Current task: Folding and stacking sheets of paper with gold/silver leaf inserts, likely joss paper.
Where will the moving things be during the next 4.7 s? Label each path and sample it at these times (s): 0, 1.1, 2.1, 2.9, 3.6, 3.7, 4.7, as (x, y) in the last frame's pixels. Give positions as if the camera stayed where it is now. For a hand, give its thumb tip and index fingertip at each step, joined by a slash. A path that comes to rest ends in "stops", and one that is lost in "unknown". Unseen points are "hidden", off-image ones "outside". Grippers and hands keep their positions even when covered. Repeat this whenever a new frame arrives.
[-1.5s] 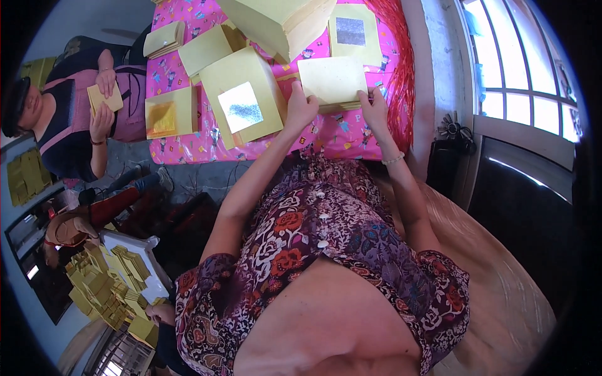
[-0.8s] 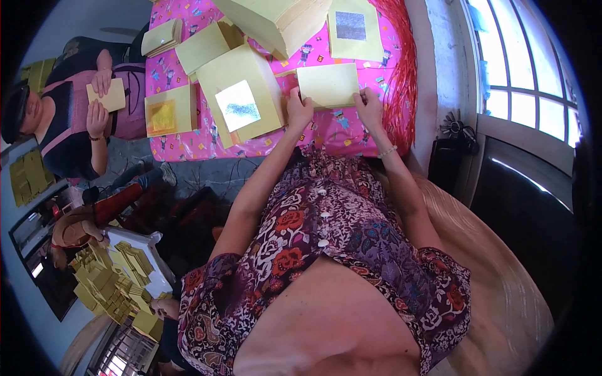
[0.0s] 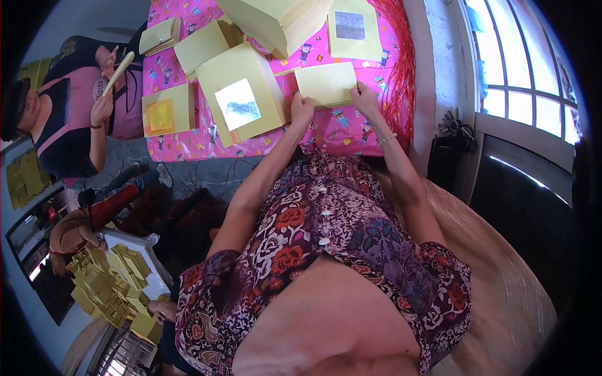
folded yellow joss paper bundle: (326, 84) (303, 91) stops
yellow joss paper bundle with silver foil: (239, 93) (239, 93) (234, 92) (236, 89) (219, 97) (219, 97) (221, 89)
left hand: (308, 97)/(304, 93) (276, 111)/(273, 95) (247, 134)/(240, 125) (241, 121)/(241, 121) (207, 120)/(205, 109) (205, 119)/(205, 110) (206, 115)/(191, 106)
right hand: (352, 88)/(354, 87) (325, 74)/(323, 67) (269, 118)/(272, 110) (261, 109)/(268, 103) (252, 122)/(247, 105) (254, 124)/(247, 104) (252, 93)/(268, 92)

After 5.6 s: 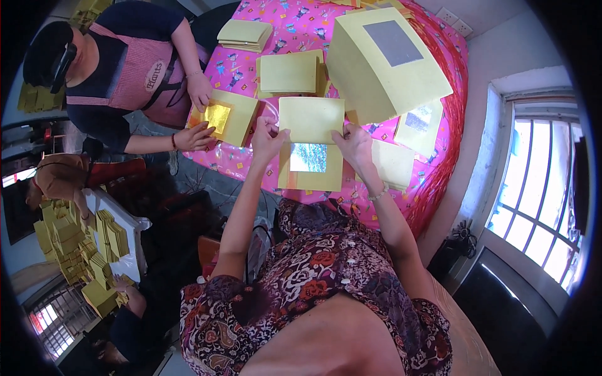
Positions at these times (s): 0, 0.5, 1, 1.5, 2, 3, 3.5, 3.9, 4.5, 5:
left hand: (287, 131)/(273, 122) (289, 130)/(281, 132) (290, 130)/(291, 127) (310, 128)/(306, 121) (320, 135)/(313, 127) (325, 137)/(317, 126) (320, 140)/(314, 128) (306, 138)/(301, 126) (288, 138)/(294, 128) (291, 136)/(296, 129)
right hand: (334, 134)/(346, 139) (335, 134)/(346, 139) (335, 132)/(337, 125) (334, 129)/(333, 124) (329, 135)/(333, 125) (331, 137)/(334, 132) (328, 139)/(331, 131) (328, 138)/(331, 131) (328, 140)/(331, 132) (318, 140)/(331, 129)

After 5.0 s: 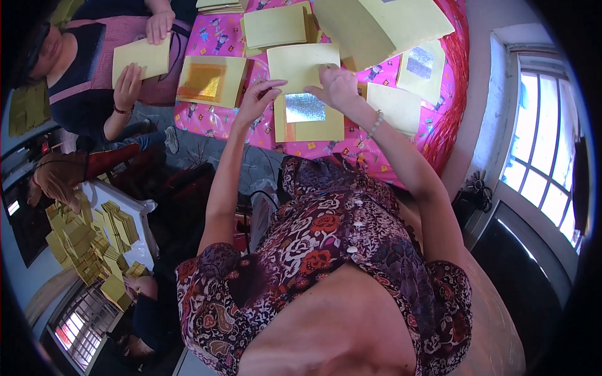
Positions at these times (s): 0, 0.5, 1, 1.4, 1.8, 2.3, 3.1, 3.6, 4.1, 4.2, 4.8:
yellow joss paper bundle with silver foil: (303, 69) (312, 66) (307, 64) (310, 59) (363, 87) (389, 97) (382, 102) (378, 100) (383, 103) stops
left hand: (279, 91)/(284, 83) (286, 88)/(291, 80) (280, 77)/(272, 71) (283, 71)/(279, 60) (337, 93)/(336, 76) (368, 100)/(359, 85) (362, 107)/(355, 97) (360, 105)/(358, 103) (364, 107)/(361, 104) (365, 107)/(362, 105) (370, 98)/(363, 90)
right hand: (310, 92)/(324, 79) (330, 89)/(340, 80) (329, 87)/(335, 78) (332, 79)/(340, 66) (393, 100)/(396, 93) (413, 105)/(416, 102) (405, 111)/(406, 109) (405, 109)/(400, 115) (406, 110)/(402, 114) (406, 110)/(403, 115) (409, 105)/(404, 110)

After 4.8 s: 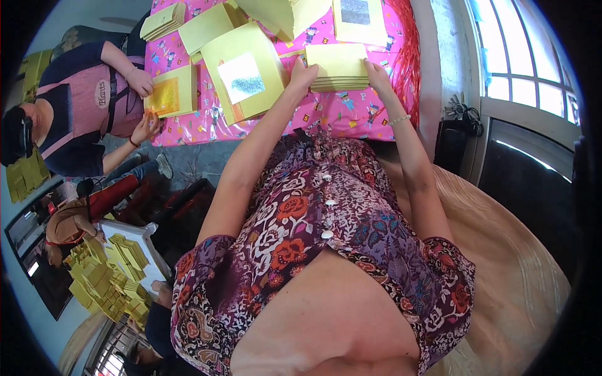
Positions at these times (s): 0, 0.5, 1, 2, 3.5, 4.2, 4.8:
yellow joss paper bundle with silver foil: (337, 61) (316, 70) stops
yellow joss paper bundle with silver foil: (244, 71) (244, 71) (232, 76) (228, 80) (216, 82) (208, 75) (201, 71)
left hand: (316, 65)/(308, 59) (286, 70)/(280, 54) (250, 121)/(244, 97) (240, 108)/(241, 105) (226, 123)/(219, 101) (201, 100)/(194, 91) (194, 97)/(175, 85)
right hand: (364, 58)/(362, 64) (341, 48)/(339, 42) (276, 110)/(268, 94) (261, 98)/(265, 93) (252, 98)/(256, 92) (246, 78)/(251, 66) (241, 67)/(255, 66)

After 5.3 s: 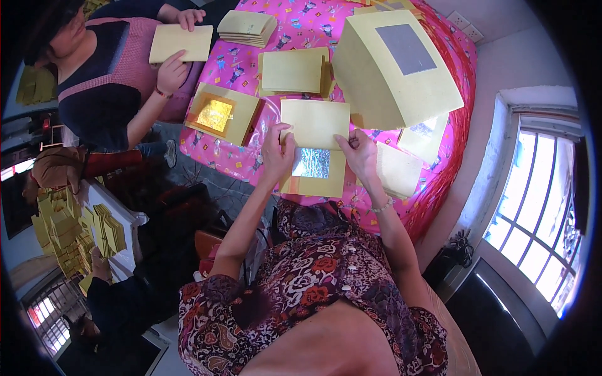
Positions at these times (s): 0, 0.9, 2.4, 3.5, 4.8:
yellow joss paper bundle with silver foil: (315, 124) (317, 117) stops
left hand: (289, 135)/(287, 127) (292, 121)/(294, 116) (324, 132)/(317, 121) (324, 133)/(317, 126) (306, 132)/(301, 123)
right hand: (338, 138)/(347, 143) (338, 125)/(347, 129) (339, 126)/(347, 127) (338, 134)/(346, 128) (331, 133)/(338, 129)

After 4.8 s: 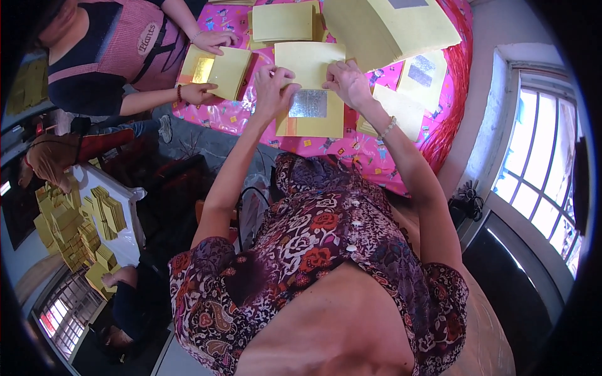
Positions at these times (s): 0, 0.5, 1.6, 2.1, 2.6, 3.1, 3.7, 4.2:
yellow joss paper bundle with silver foil: (309, 66) (307, 63) (310, 85) stops
folded yellow joss paper bundle: (282, 22) (282, 22) (282, 22) (289, 17) (291, 11) (299, 12) (299, 11) outside
left hand: (297, 85)/(290, 76) (280, 82)/(283, 75) outside (262, 5)/outside (277, 6)/outside (281, 8)/outside (281, 6)/outside outside
right hand: (326, 85)/(334, 79) (326, 81)/(332, 74) (389, 18)/outside unknown

